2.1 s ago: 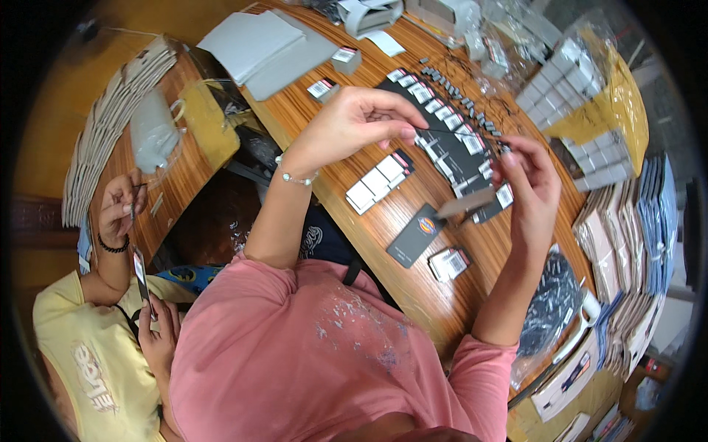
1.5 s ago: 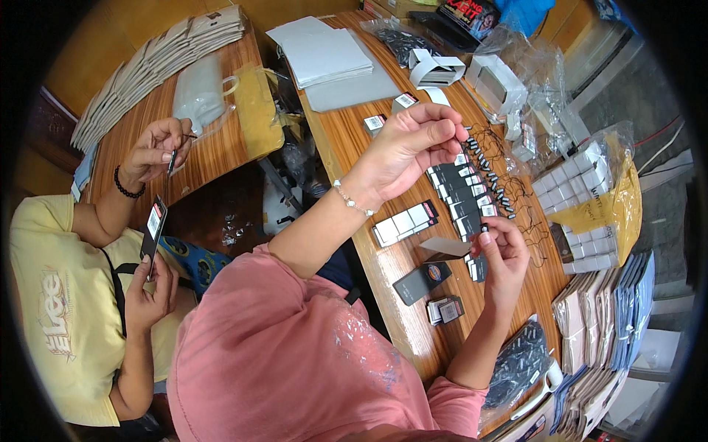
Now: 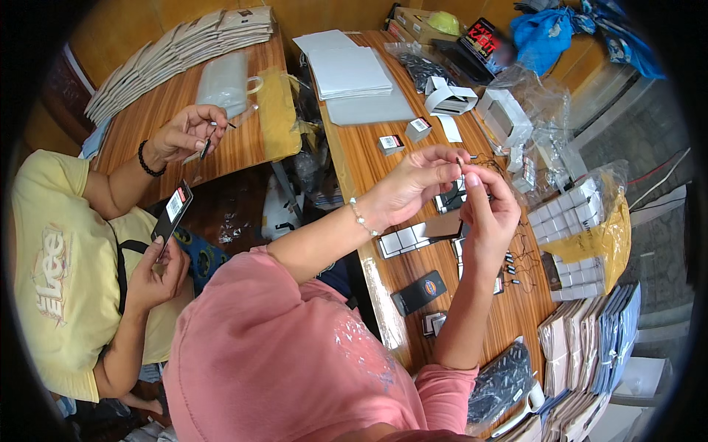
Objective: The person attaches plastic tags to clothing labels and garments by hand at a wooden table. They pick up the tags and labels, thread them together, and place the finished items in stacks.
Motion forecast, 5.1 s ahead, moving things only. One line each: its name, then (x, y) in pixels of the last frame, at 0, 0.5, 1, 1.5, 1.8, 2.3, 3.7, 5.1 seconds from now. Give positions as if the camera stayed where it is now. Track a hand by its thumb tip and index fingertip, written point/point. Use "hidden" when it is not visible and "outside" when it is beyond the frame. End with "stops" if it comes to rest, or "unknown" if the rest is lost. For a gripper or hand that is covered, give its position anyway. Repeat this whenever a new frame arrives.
black hang tag set with string: (442, 225) (436, 227) (431, 240) (418, 261) (425, 229) (426, 235) (447, 250) (440, 249)
left hand: (451, 167)/(455, 161) (440, 177)/(443, 170) (432, 187)/(433, 177) (425, 197)/(428, 186) (428, 206)/(427, 192) (431, 217)/(431, 204) (410, 137)/(417, 137) (468, 200)/(461, 195)
right hand: (467, 181)/(467, 169) (459, 178)/(455, 179) (450, 189)/(445, 189) (447, 195)/(442, 197) (448, 201)/(444, 203) (448, 218)/(443, 217) (486, 231)/(482, 201) (470, 225)/(468, 221)

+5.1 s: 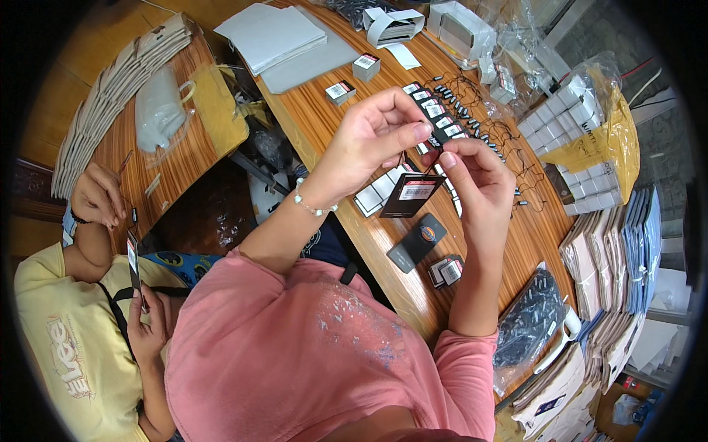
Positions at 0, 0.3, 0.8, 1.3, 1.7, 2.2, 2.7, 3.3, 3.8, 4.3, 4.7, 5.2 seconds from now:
black hang tag set with string: (412, 196) (415, 174) (415, 186) (413, 181) (417, 186) (424, 176) (414, 174) (420, 178) (430, 185) (416, 188) (412, 184) (422, 171)
left hand: (427, 127)/(419, 123) (431, 131)/(424, 118) (432, 136)/(426, 118) (437, 136)/(430, 120) (434, 144)/(431, 132) (440, 137)/(435, 123) (441, 137)/(434, 121) (443, 134)/(436, 123) (439, 128)/(430, 121) (441, 132)/(433, 124) (439, 131)/(434, 121) (438, 125)/(431, 119)
right hand: (442, 156)/(439, 152) (444, 158)/(441, 156) (443, 161)/(442, 160) (444, 155)/(442, 150) (445, 158)/(445, 158) (451, 157)/(451, 158) (448, 156)/(449, 155) (450, 160)/(451, 159) (457, 150)/(460, 139) (445, 158)/(452, 144) (450, 154)/(453, 144) (453, 147)/(454, 140)

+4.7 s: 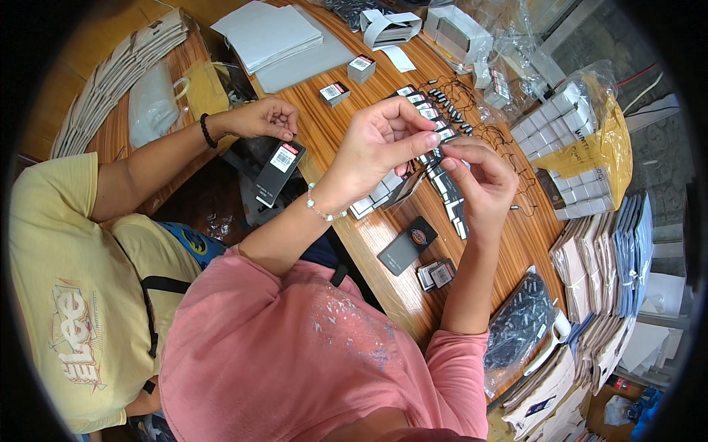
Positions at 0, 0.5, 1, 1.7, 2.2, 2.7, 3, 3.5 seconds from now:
black hang tag set with string: (405, 190) (415, 177) (414, 188) (416, 192) (407, 178) (407, 188) (431, 188) (495, 183)
left hand: (433, 138)/(429, 128) (432, 133)/(425, 126) (433, 134)/(428, 126) (430, 133)/(424, 128) (430, 130)/(425, 123) (440, 146)/(443, 127) (432, 118)/(426, 91) (499, 189)/(503, 157)
right hand: (443, 161)/(446, 151) (446, 154)/(447, 147) (446, 156)/(447, 147) (448, 156)/(448, 145) (446, 151)/(446, 143) (441, 155)/(436, 145) (475, 141)/(459, 144) (555, 151)/(546, 147)

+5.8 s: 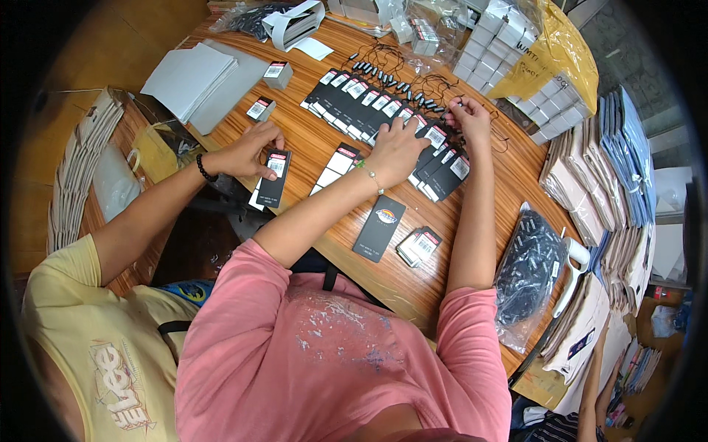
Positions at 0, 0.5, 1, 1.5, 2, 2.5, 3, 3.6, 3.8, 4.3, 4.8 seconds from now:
black and white hang tag set with string: (272, 178) (272, 178) (272, 178) (272, 178) (272, 178) (272, 178) (272, 178) (272, 178) (272, 178) (321, 85) (324, 77)
left hand: (414, 153)/(427, 142) (417, 171)/(427, 151) (410, 276)/(429, 251) (407, 186)/(410, 166) (405, 172)/(403, 155) (391, 179)/(392, 164) (397, 177)/(399, 160) (405, 180)/(399, 170) (402, 181)/(396, 170) (332, 66)/(323, 64) (341, 62)/(334, 64)
right hand: (452, 102)/(452, 102) (469, 98)/(472, 95) (472, 94)/(468, 93) (464, 108)/(463, 105) (444, 98)/(446, 95) (466, 97)/(466, 97) (480, 91)/(481, 81) (442, 135)/(451, 131) (435, 133)/(445, 128) (465, 108)/(468, 112) (472, 109)/(474, 111)

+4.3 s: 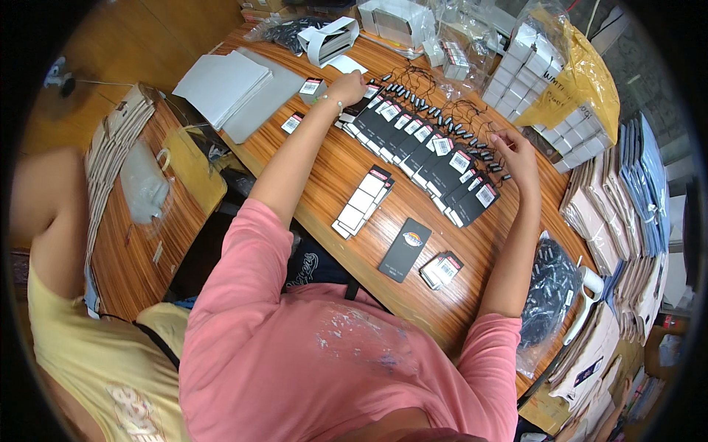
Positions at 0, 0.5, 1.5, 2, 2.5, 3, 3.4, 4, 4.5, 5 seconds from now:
black and white hang tag set with string: (357, 105) (359, 97) (344, 97) (357, 100) (353, 97) (358, 100) (359, 102) (358, 103) (358, 108) (362, 112)
left hand: (368, 86)/(359, 83) (377, 83)/(369, 83) (372, 71)/(385, 68) (372, 81)/(377, 76) (381, 88)/(382, 77) (370, 94)/(379, 85) (371, 93)/(375, 85) (371, 91)/(373, 86) (368, 95)/(373, 92) (367, 94)/(368, 90)
right hand: (494, 137)/(497, 141) (501, 139)/(503, 141) (411, 74)/(400, 70) (413, 52)/(407, 51) (419, 51)/(409, 49) (414, 64)/(407, 62) (403, 70)/(403, 66) (389, 101)/(389, 94) stops

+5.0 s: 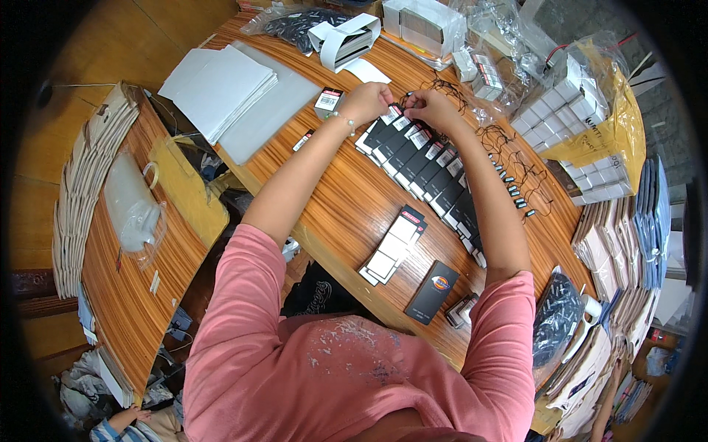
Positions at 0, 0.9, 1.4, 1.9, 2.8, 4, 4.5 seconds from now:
black Dickies logo card: (431, 292) (431, 292) (431, 292) (433, 296) (447, 319) stops
small barcode label: (465, 309) (465, 309) (475, 304) (478, 311) (453, 311) (447, 314) (449, 318)
left hand: (387, 108)/(387, 103) (433, 270)/(448, 243) (431, 293)/(446, 266) (438, 298)/(447, 276) (452, 307)/(456, 300) (447, 311)/(453, 301) (448, 312)/(454, 306)
right hand: (409, 115)/(411, 109) (507, 274)/(508, 263) (472, 308)/(486, 296) (476, 309)/(483, 301) (517, 371)/(520, 371) (515, 366)/(518, 365) (524, 365)/(532, 361)

